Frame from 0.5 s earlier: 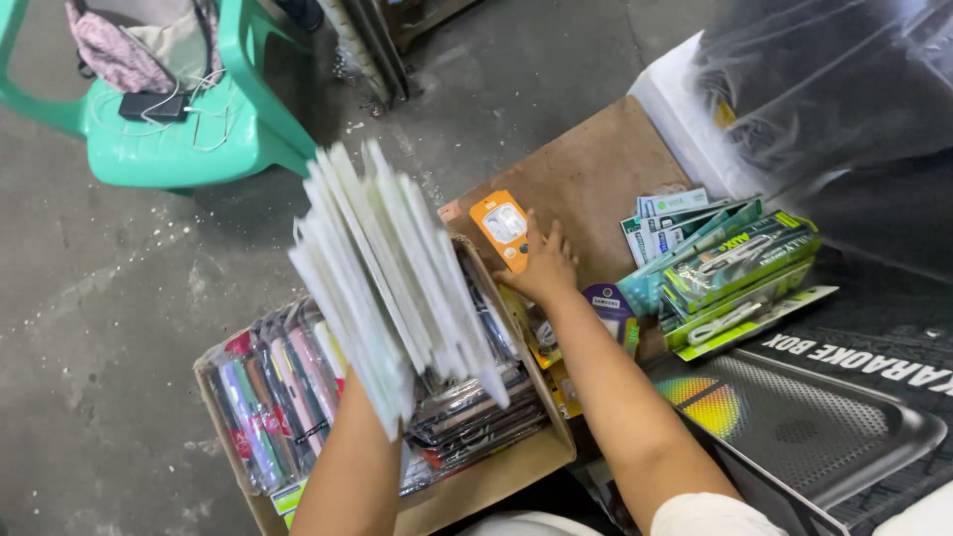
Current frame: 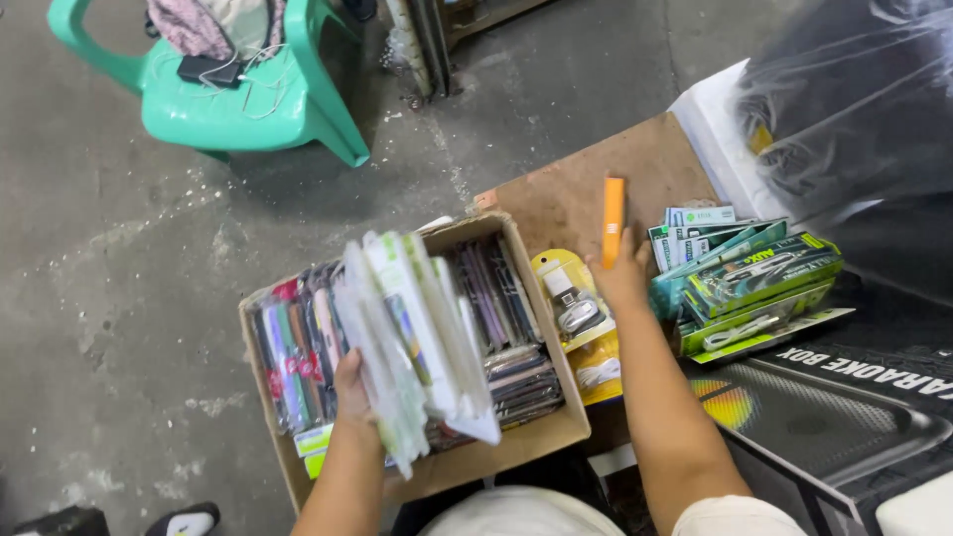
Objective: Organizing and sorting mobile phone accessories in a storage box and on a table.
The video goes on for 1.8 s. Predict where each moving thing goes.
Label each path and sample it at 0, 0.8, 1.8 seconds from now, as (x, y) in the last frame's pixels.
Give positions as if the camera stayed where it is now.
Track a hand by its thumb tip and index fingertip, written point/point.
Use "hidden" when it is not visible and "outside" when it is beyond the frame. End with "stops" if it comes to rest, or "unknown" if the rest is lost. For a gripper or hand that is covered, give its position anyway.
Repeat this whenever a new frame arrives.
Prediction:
stack of clear plastic accessory packages: (412, 345) (313, 355) (318, 403)
small orange box: (612, 220) (581, 316) (581, 316)
left hand: (353, 352)/(386, 319) (306, 418)/(252, 331) (288, 409)/(334, 355)
right hand: (585, 259)/(628, 224) (359, 396)/(355, 309) (336, 435)/(368, 339)

